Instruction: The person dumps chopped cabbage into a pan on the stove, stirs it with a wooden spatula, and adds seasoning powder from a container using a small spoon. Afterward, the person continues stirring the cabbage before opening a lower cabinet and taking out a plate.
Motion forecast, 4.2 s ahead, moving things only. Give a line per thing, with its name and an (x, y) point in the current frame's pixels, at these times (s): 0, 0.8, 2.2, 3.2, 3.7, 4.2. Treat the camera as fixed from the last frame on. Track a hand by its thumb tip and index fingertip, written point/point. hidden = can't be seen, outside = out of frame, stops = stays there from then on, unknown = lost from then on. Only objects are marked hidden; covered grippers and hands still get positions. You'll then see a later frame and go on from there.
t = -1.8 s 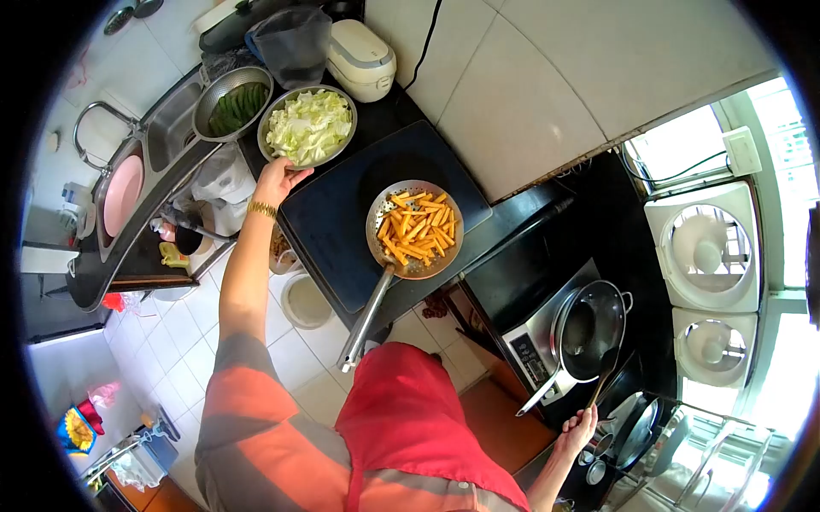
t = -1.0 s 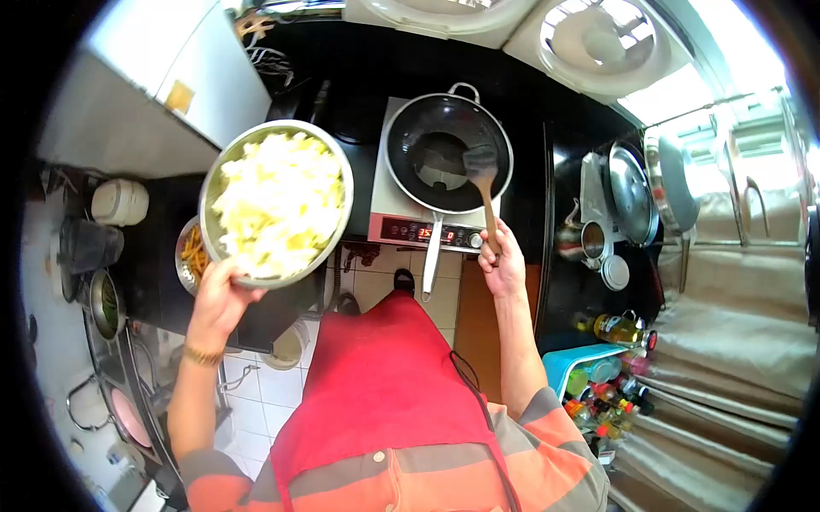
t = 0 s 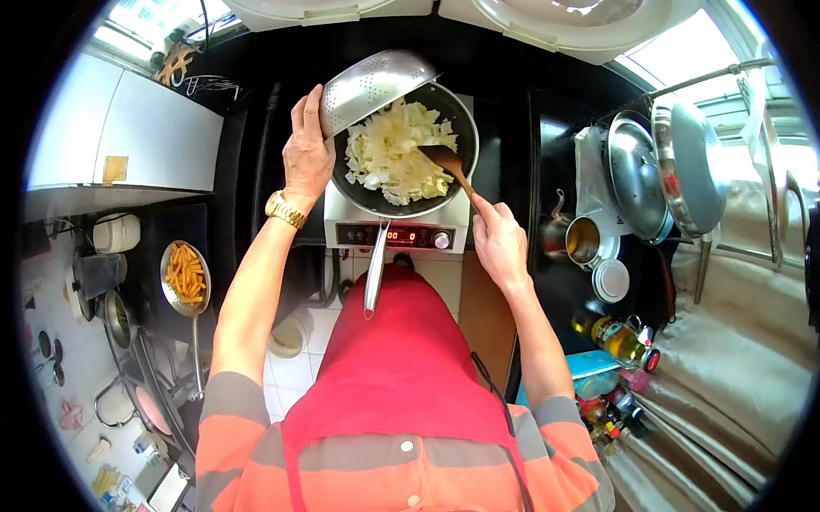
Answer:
steel colander bowl: (374, 90) (363, 94) (359, 106) (359, 107) (355, 108) (289, 141)
wooden spatula: (463, 180) (425, 151) (423, 178) (443, 212) (453, 229) (425, 195)
left hand: (324, 124)/(318, 85) (310, 140)/(301, 98) (315, 154)/(300, 117) (319, 161)/(304, 124) (300, 156)/(287, 113) (265, 194)/(280, 183)
right hand: (480, 217)/(476, 197) (446, 186)/(442, 168) (436, 200)/(432, 187) (351, 153)/(344, 146) (383, 151)/(379, 149) (438, 217)/(446, 192)

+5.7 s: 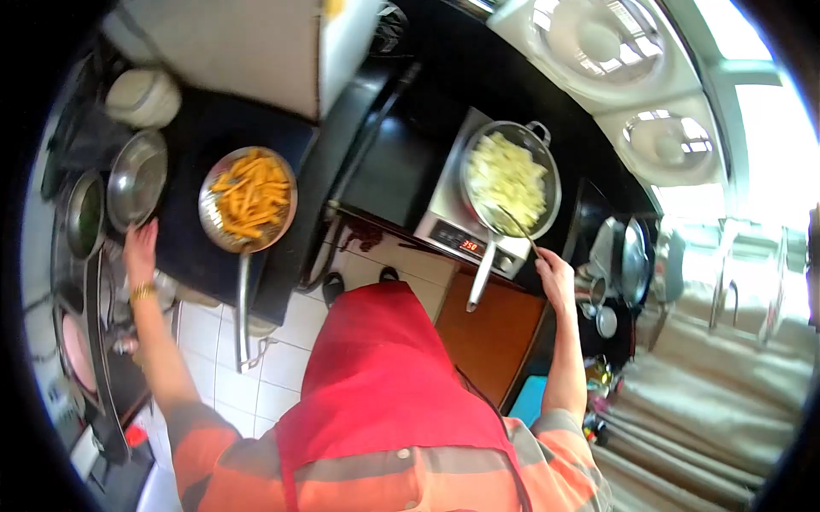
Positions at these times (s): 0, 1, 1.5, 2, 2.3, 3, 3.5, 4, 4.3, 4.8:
wooden spatula: (523, 232) (548, 214) (548, 189) (547, 213) (531, 211) (566, 221) (547, 187) (548, 217) (533, 223) (533, 191)
left hand: (132, 225)/(141, 218) (476, 270)/(469, 265) (494, 268)/(490, 273) stops
right hand: (539, 260)/(540, 250) (563, 236)/(558, 226) (561, 210)/(556, 200) (564, 235)/(559, 226) (544, 233)/(541, 224) (580, 237)/(573, 230) (560, 207)/(555, 196) (563, 241)/(556, 233) (541, 247)/(536, 240) (538, 215)/(534, 206)

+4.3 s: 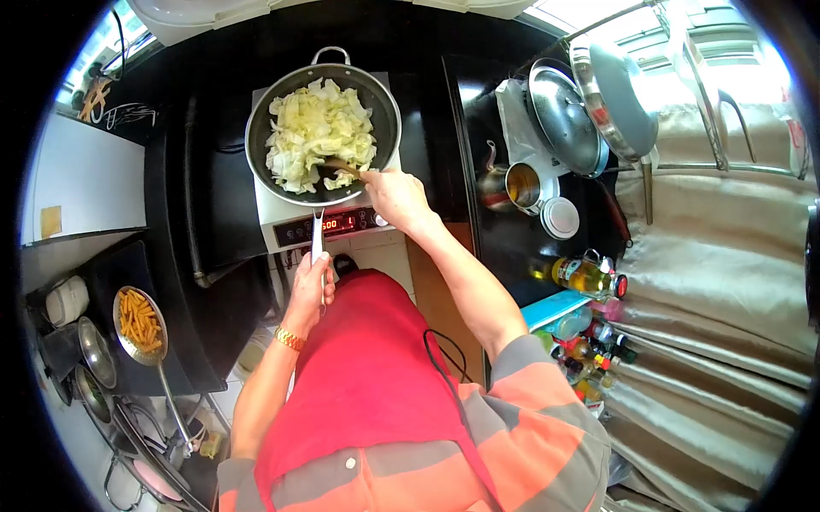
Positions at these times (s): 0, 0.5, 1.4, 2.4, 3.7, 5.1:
wooden spatula: (348, 169) (334, 131) (304, 118) (342, 107) (345, 135) (320, 141)
right hand: (374, 190)/(370, 184) (358, 152)/(353, 143) (339, 136)/(332, 128) (368, 135)/(363, 126) (377, 148)/(372, 142) (353, 153)/(345, 143)

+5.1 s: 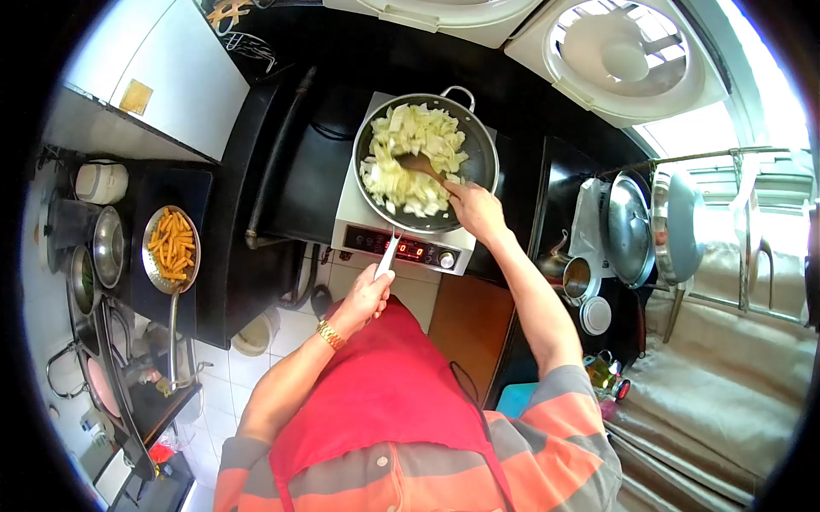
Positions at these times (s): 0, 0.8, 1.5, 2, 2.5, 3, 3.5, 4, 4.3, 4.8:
wooden spatula: (429, 172) (442, 186) (497, 210) (443, 145) (451, 210) (497, 194) (452, 143) (484, 158) (455, 177) (451, 183)
right hand: (454, 195)/(449, 183) (465, 210)/(460, 201) (519, 221)/(513, 215) (465, 167)/(461, 156) (483, 223)/(475, 214) (517, 209)/(509, 201) (473, 165)/(468, 153) (496, 183)/(495, 171) (481, 202)/(478, 191) (476, 206)/(471, 193)

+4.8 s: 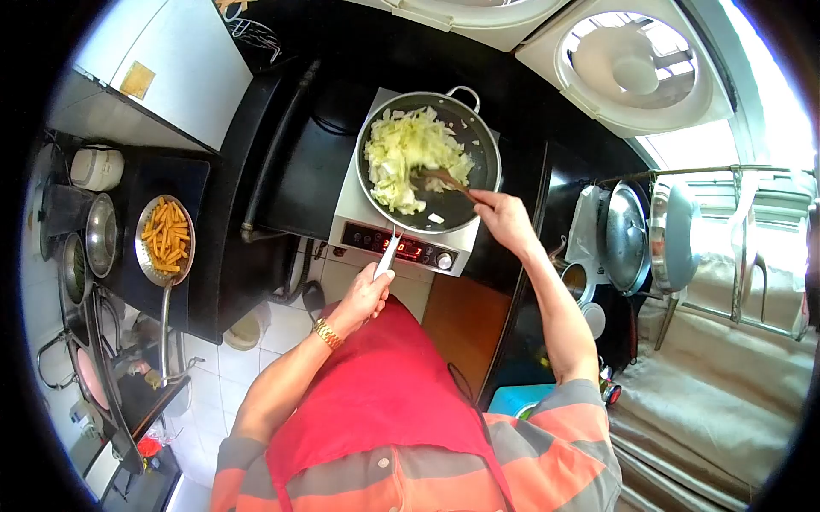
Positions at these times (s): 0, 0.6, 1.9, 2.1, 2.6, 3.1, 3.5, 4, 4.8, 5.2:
wooden spatula: (455, 184) (441, 170) (486, 194) (463, 217) (439, 148) (442, 136) (465, 148) (468, 188) (460, 186) (422, 202)
right hand: (479, 209)/(475, 195) (464, 199)/(463, 187) (510, 216)/(503, 203) (487, 234)/(480, 221) (461, 173)/(456, 159) (456, 168)/(453, 151) (470, 182)/(469, 168) (470, 210)/(472, 199) (482, 216)/(479, 201) (440, 225)/(441, 212)

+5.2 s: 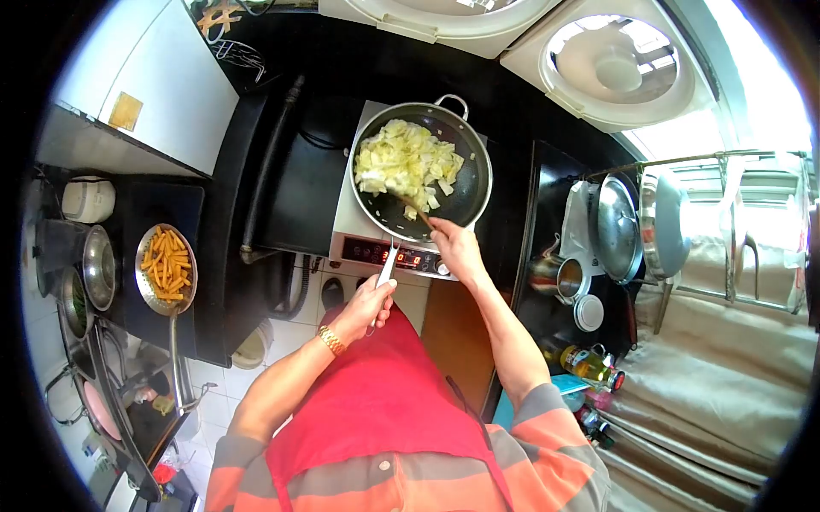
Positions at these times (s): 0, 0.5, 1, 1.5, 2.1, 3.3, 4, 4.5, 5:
wooden spatula: (419, 212) (436, 157) (426, 190) (433, 180) (457, 201) (495, 195) (430, 211) (436, 162) (447, 168)
right hand: (438, 234)/(438, 221) (452, 193)/(451, 180) (451, 212)/(447, 200) (460, 204)/(456, 192) (485, 224)/(480, 213) (515, 210)/(506, 200) (455, 229)/(450, 219) (457, 188)/(454, 177) (465, 191)/(463, 179)

